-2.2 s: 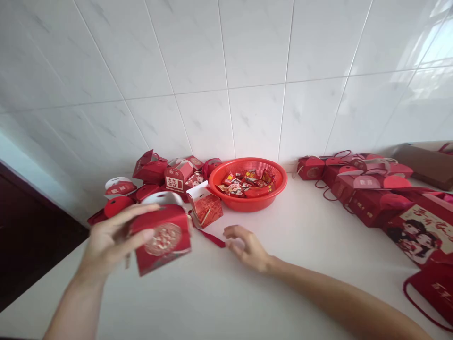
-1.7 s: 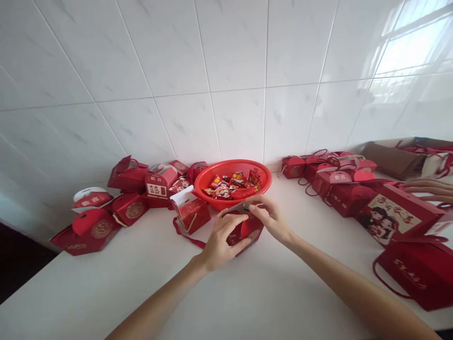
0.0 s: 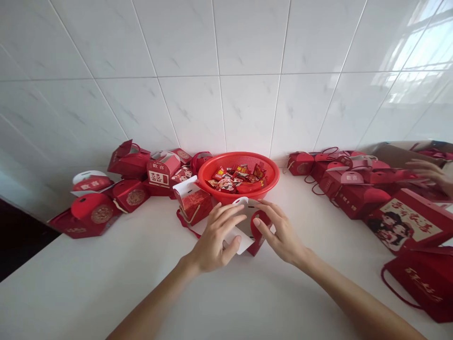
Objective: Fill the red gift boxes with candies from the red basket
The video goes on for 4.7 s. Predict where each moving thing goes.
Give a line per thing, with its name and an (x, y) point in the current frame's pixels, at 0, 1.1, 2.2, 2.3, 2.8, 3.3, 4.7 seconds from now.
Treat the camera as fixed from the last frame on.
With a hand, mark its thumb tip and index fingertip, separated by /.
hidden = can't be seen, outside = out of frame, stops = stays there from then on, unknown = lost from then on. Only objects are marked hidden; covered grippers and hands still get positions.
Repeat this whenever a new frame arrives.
round red and white candy packet: hidden hidden (230, 161) (234, 158) (252, 160) (256, 162) (257, 162)
left hand: (239, 235)/(249, 219) (241, 237)/(247, 220) (231, 161)/(230, 163) (235, 159)/(235, 162) (232, 173)/(235, 176) (231, 181)/(236, 174) (234, 187)/(240, 184)
right hand: (255, 219)/(251, 208) (266, 215)/(261, 200) (271, 175)/(267, 175) (259, 162)/(259, 161) (255, 157)/(258, 161) stops

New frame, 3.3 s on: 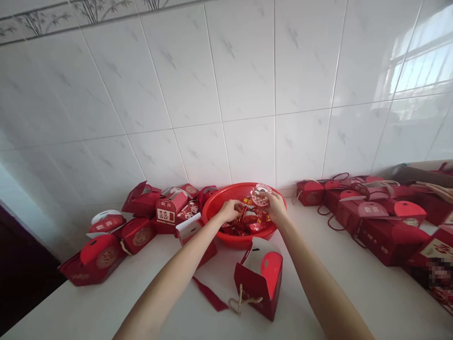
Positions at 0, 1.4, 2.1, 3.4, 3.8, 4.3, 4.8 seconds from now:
round red and white candy packet: (260, 195) (261, 196) (260, 196) (256, 199) (251, 205) (253, 200) (253, 200)
left hand: (237, 215)/(243, 207) (241, 222)/(248, 218) (243, 204)/(245, 208) (241, 207)/(232, 207) (239, 193)/(234, 203) (244, 189)/(240, 204) (243, 200)/(244, 202)
right hand: (260, 192)/(261, 192) (258, 193)/(260, 193) (258, 193)/(260, 193) (253, 197)/(257, 196) (247, 205)/(253, 203) (250, 200)/(254, 198) (250, 198)/(258, 200)

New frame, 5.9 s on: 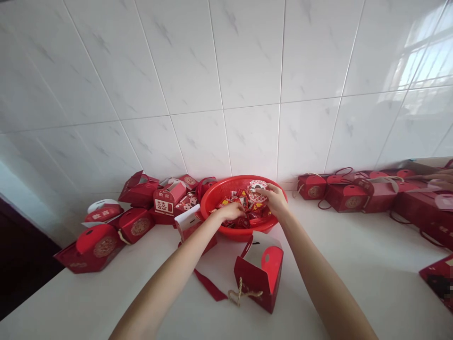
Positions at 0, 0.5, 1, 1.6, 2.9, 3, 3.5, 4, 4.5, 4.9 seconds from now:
red gift box with gold emblem and beige rope handles: (259, 274) (259, 274) (259, 274) (259, 274) (255, 283) (257, 280) (261, 281) stops
round red and white candy packet: (258, 192) (261, 187) (262, 188) (281, 215) (260, 248) (261, 244) (263, 246) (264, 263) hidden hidden
small red wrapped candy: hidden (244, 195) (241, 188) (242, 234) hidden hidden hidden hidden hidden hidden
left hand: (246, 213)/(248, 212) (246, 201)/(245, 191) (244, 190)/(242, 185) (258, 240)/(255, 243) (256, 273)/(255, 260) (257, 276)/(257, 258) (256, 277)/(256, 261) unknown
right hand: (254, 189)/(261, 190) (259, 185)/(264, 185) (262, 185)/(264, 182) (275, 216)/(277, 211) (268, 246)/(268, 250) (274, 244)/(272, 249) (268, 243)/(265, 247) (269, 246)/(263, 245) (283, 253)/(277, 241) (270, 250)/(274, 245)

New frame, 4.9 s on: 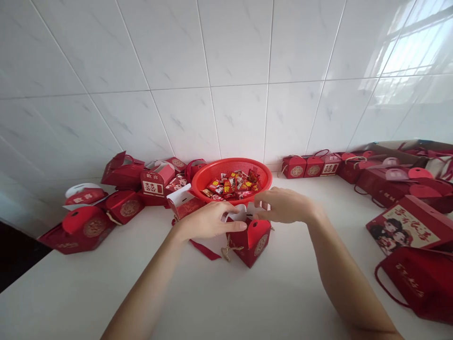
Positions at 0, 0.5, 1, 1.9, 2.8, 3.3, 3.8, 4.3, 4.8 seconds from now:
red gift box with gold emblem and beige rope handles: (250, 239) (248, 239) (254, 236) (258, 237) (256, 235) (259, 232) (254, 235) (257, 228) (288, 208)
left hand: (246, 227)/(242, 222) (242, 227)/(238, 227) (247, 227)/(250, 207) (259, 228)/(256, 222) (254, 227)/(255, 222) (246, 219)/(252, 198) (248, 195)/(254, 180) (248, 198)/(258, 181) (261, 208)/(263, 196)
right hand: (256, 216)/(259, 213) (261, 230)/(256, 219) (263, 234)/(260, 224) (267, 221)/(256, 210) (267, 209)/(265, 203) (259, 197)/(259, 193) (247, 209)/(249, 198) (257, 204)/(248, 195) (295, 180)/(292, 180)

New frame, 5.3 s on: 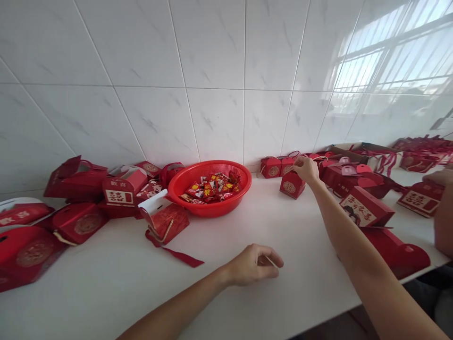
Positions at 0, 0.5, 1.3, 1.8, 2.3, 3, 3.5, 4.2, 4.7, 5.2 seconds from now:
red gift box with gold emblem and beige rope handles: (292, 184) (287, 187) (308, 171) stops
red gift box with dark red cord handles: (76, 181) (76, 181) (76, 181) (76, 181) (76, 181) (76, 183) (130, 207) (229, 251) (228, 242) (228, 246)
left hand: (281, 275)/(283, 269) (282, 276)/(281, 275) (273, 275)/(279, 275) (272, 273)/(279, 274) (275, 288)/(284, 282) (90, 184)/(93, 176) unknown
right hand: (295, 168)/(292, 167) (290, 176)/(288, 172) (295, 186)/(299, 183) (287, 184)/(291, 181) (237, 224)/(241, 225) (210, 251)/(216, 260) (210, 251)/(216, 259) (240, 225)/(230, 222) (255, 221)/(228, 227) (241, 243)/(254, 239)

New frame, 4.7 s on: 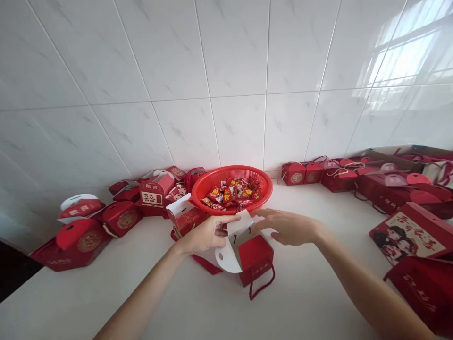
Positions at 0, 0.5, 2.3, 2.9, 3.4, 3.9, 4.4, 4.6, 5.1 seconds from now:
red gift box with dark red cord handles: (248, 253) (249, 259) (249, 235) stops
red candy packet with yellow print: hidden hidden hidden hidden (251, 183) (250, 170) (254, 174) stops
left hand: (224, 245)/(243, 216) (228, 258)/(241, 225) (234, 190)/(237, 181) (238, 188)/(233, 188) (242, 167)/(239, 170) (237, 167)/(237, 171) unknown
right hand: (278, 233)/(248, 236) (263, 257)/(277, 254) (246, 181)/(244, 179) (247, 179)/(247, 175) (249, 177)/(252, 171) (251, 172)/(255, 172) stops

